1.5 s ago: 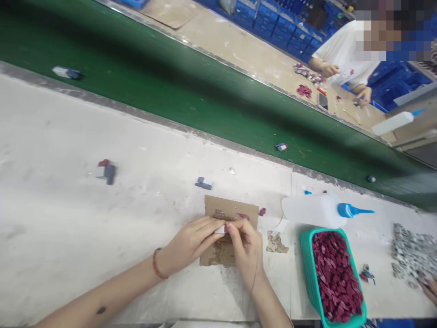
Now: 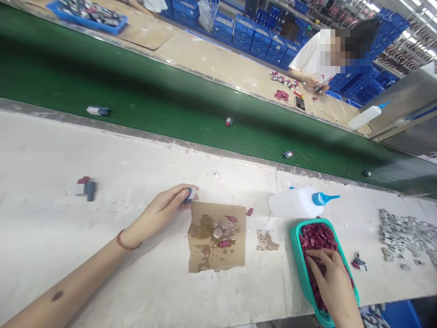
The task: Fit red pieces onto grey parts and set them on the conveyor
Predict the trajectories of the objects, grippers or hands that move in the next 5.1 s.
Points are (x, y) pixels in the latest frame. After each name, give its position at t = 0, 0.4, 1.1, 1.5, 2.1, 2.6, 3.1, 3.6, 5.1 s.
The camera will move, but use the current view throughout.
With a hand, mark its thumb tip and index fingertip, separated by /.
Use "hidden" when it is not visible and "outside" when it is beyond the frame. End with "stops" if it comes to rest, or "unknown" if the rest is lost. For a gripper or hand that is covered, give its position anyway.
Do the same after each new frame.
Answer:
grey and white part: (190, 193) (200, 211) (199, 214) (193, 216) (194, 225) (197, 226) (216, 159) (254, 138) (254, 138)
grey and white part: (98, 111) (98, 111) (98, 111) (98, 111) (98, 111) (98, 111) (98, 111) (206, 137) (159, 201)
small red piece: hidden (276, 240) (234, 229) (208, 223) (193, 223) (202, 225) (225, 156) (248, 136) (248, 136)
left hand: (191, 189)/(199, 194) (205, 213)/(208, 212) (205, 220)/(207, 214) (200, 221)/(205, 211) (203, 228)/(213, 222) (204, 234)/(213, 225) (215, 164)/(214, 154) (203, 140)/(206, 135) (204, 218)/(210, 205)
right hand: (310, 255)/(306, 254) (281, 238)/(273, 237) (215, 225)/(213, 234) (222, 221)/(222, 226) (212, 223)/(215, 229) (214, 231)/(211, 233) (309, 251)/(303, 247) (316, 252)/(316, 243) (220, 226)/(222, 236)

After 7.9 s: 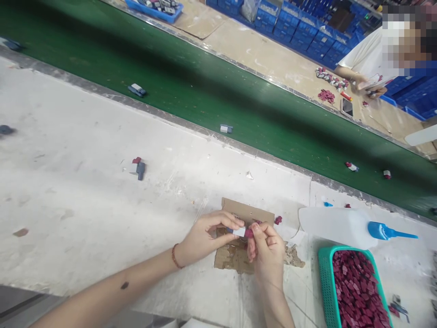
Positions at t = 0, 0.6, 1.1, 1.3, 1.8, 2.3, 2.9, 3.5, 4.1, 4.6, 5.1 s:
grey and white part: (238, 231) (246, 238) (309, 163) (281, 148) (359, 183) stops
grey and white part: (226, 128) (226, 128) (226, 128) (226, 128) (281, 153) (271, 197) (230, 212) (231, 218) (235, 231) (244, 240) (251, 146)
small red piece: (249, 233) (266, 243) (252, 147) (248, 139) (260, 141) (280, 145) stops
small red piece: hidden hidden hidden hidden (383, 293) (306, 253) (247, 233) (253, 234) (243, 235) (259, 249) (250, 145)
left hand: (238, 236)/(237, 235) (243, 240)/(244, 241) (242, 147)/(239, 143) (243, 138)/(244, 133) (270, 153)/(269, 153) (255, 188)/(251, 195) (237, 216)/(230, 207) (236, 220)/(240, 210) (243, 235)/(248, 225) (245, 246)/(250, 235) (237, 145)/(236, 137)
right hand: (254, 222)/(254, 241) (260, 226)/(255, 244) (342, 276)/(332, 268) (340, 279)/(333, 271) (354, 277)/(345, 273) (285, 242)/(281, 245) (249, 236)/(244, 239) (256, 231)/(253, 234) (248, 234)/(246, 239) (251, 248)/(245, 250) (340, 257)/(338, 256)

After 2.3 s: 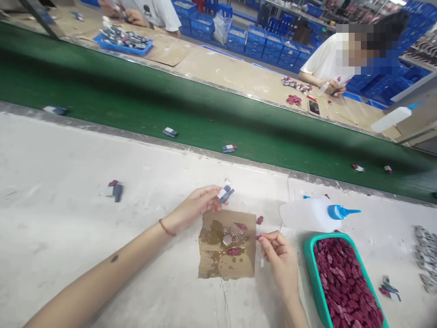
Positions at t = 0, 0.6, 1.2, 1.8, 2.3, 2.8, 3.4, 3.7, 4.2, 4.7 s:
grey and white part: (226, 192) (208, 216) (208, 221) (207, 232) (211, 238) (205, 151) (226, 150) stops
grey and white part: (170, 133) (170, 133) (170, 133) (170, 133) (170, 133) (170, 133) (250, 154) (254, 168) (203, 217) (189, 216)
small red piece: (259, 237) (211, 230) (209, 228) (192, 227) (216, 240) (213, 151) (226, 152) (235, 153) stops
small red piece: hidden hidden hidden hidden hidden hidden hidden (314, 259) (233, 236) (218, 234)
left hand: (225, 189)/(226, 197) (207, 217)/(205, 211) (207, 222)/(215, 213) (215, 235)/(224, 226) (220, 246)/(226, 235) (210, 153)/(209, 146) (247, 156)/(252, 154) (251, 161)/(254, 169) (224, 224)/(222, 216) (216, 221)/(221, 210)
right hand: (260, 236)/(260, 240) (228, 237)/(225, 242) (231, 230)/(231, 234) (220, 233)/(220, 239) (226, 246)/(221, 250) (322, 243)/(321, 243) (336, 251)/(334, 252) (312, 253)/(310, 248) (238, 233)/(238, 242) (230, 235)/(230, 249)

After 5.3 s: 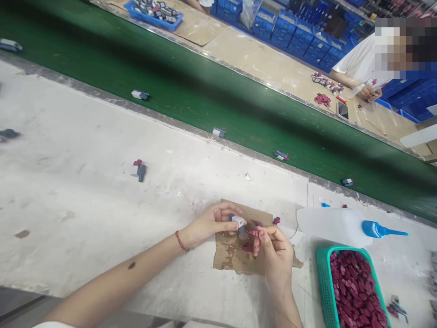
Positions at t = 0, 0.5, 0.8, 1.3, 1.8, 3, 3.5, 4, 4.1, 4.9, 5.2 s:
grey and white part: (237, 221) (237, 220) (237, 221) (249, 226) (247, 141) (274, 144) stops
grey and white part: (218, 133) (218, 133) (218, 133) (218, 133) (218, 133) (250, 198) (230, 199) (232, 204) (232, 206) (236, 218) (236, 219)
small red piece: (255, 233) (247, 221) (247, 222) (265, 232) (254, 141) (281, 145) stops
small red piece: hidden hidden hidden hidden hidden (293, 250) (248, 234) (246, 236) (252, 236) (242, 226) (242, 227)
left hand: (242, 227)/(240, 216) (242, 229)/(239, 219) (244, 231)/(238, 221) (247, 226)/(243, 219) (247, 144)/(247, 140) (248, 202)/(244, 196) (235, 204)/(233, 200) (239, 211)/(235, 206) (238, 210)/(235, 205) (242, 220)/(238, 216) (244, 222)/(239, 217)
right hand: (261, 228)/(256, 236) (252, 219)/(248, 228) (251, 219)/(247, 232) (271, 231)/(259, 230) (350, 281)/(342, 272) (286, 246)/(279, 238) (250, 236)/(242, 239) (251, 236)/(244, 240) (255, 233)/(249, 236) (246, 226)/(241, 230) (246, 229)/(238, 234)

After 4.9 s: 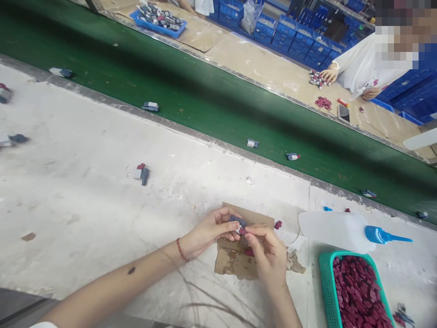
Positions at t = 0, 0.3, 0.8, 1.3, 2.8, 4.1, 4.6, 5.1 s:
grey and white part: (238, 223) (236, 224) (236, 198) hidden (300, 167) stops
grey and white part: (253, 143) (253, 143) (253, 143) (253, 143) (245, 189) (236, 225) (238, 235) (238, 236)
small red piece: (243, 231) (244, 232) (272, 213) hidden (296, 163) stops
small red piece: hidden hidden hidden hidden (330, 270) (251, 240) (246, 239) (247, 238)
left hand: (244, 225)/(240, 220) (245, 226)/(240, 221) (246, 204)/(237, 195) (264, 153)/(265, 147) (257, 195)/(255, 194) (239, 231)/(242, 219) (244, 242)/(246, 229) (245, 244)/(245, 231)
right hand: (248, 231)/(242, 234) (247, 233)/(240, 238) (323, 263)/(313, 257) (339, 266)/(332, 264) (323, 253)/(313, 262) (259, 235)/(253, 237) (254, 235)/(248, 236) (249, 235)/(243, 240)

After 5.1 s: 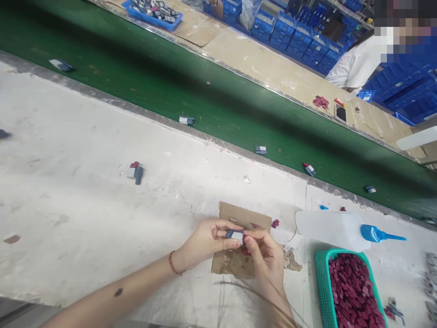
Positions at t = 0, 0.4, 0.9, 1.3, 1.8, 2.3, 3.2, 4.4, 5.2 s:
grey and white part: (236, 236) (250, 239) (294, 157) (308, 164) stops
grey and white part: (260, 150) (260, 150) (260, 150) (254, 160) (242, 177) stops
grey and white part: (186, 120) (186, 120) (186, 120) (186, 120) (186, 120) (233, 143) (231, 218) (230, 241) (237, 153)
small red piece: (244, 239) (260, 245) (302, 160) (314, 165) stops
small red piece: hidden hidden hidden hidden hidden (326, 273) hidden (240, 243) (256, 157)
left hand: (242, 244)/(242, 231) (250, 249)/(250, 235) (272, 161)/(273, 154) (290, 169)/(291, 169) (251, 173)/(254, 168) (239, 146)/(244, 143) (238, 226)/(240, 213) (240, 244)/(229, 256) (250, 162)/(251, 152)
right hand: (246, 235)/(240, 240) (254, 242)/(245, 240) (350, 291)/(341, 282) (330, 271)/(320, 266) (338, 267)/(330, 260) (338, 272)/(322, 268) (245, 241)/(241, 254) (244, 247)/(240, 255) (341, 271)/(328, 260)

